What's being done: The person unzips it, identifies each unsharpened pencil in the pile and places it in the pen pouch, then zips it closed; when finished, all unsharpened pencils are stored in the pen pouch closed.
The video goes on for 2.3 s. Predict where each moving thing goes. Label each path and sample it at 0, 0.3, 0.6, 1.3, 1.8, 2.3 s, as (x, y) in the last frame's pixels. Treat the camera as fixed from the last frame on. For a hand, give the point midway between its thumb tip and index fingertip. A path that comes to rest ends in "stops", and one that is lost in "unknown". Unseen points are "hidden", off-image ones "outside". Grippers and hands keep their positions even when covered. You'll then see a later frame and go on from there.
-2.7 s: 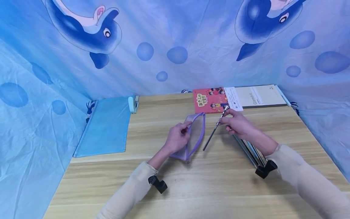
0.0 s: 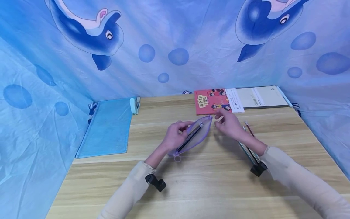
purple mesh pen pouch: (194, 136) (192, 135) (195, 130) (195, 130) (198, 130) (197, 132)
left hand: (187, 128) (186, 128) (172, 121) (170, 132) stops
right hand: (213, 119) (208, 120) (213, 117) (209, 120) (163, 131) (166, 130)

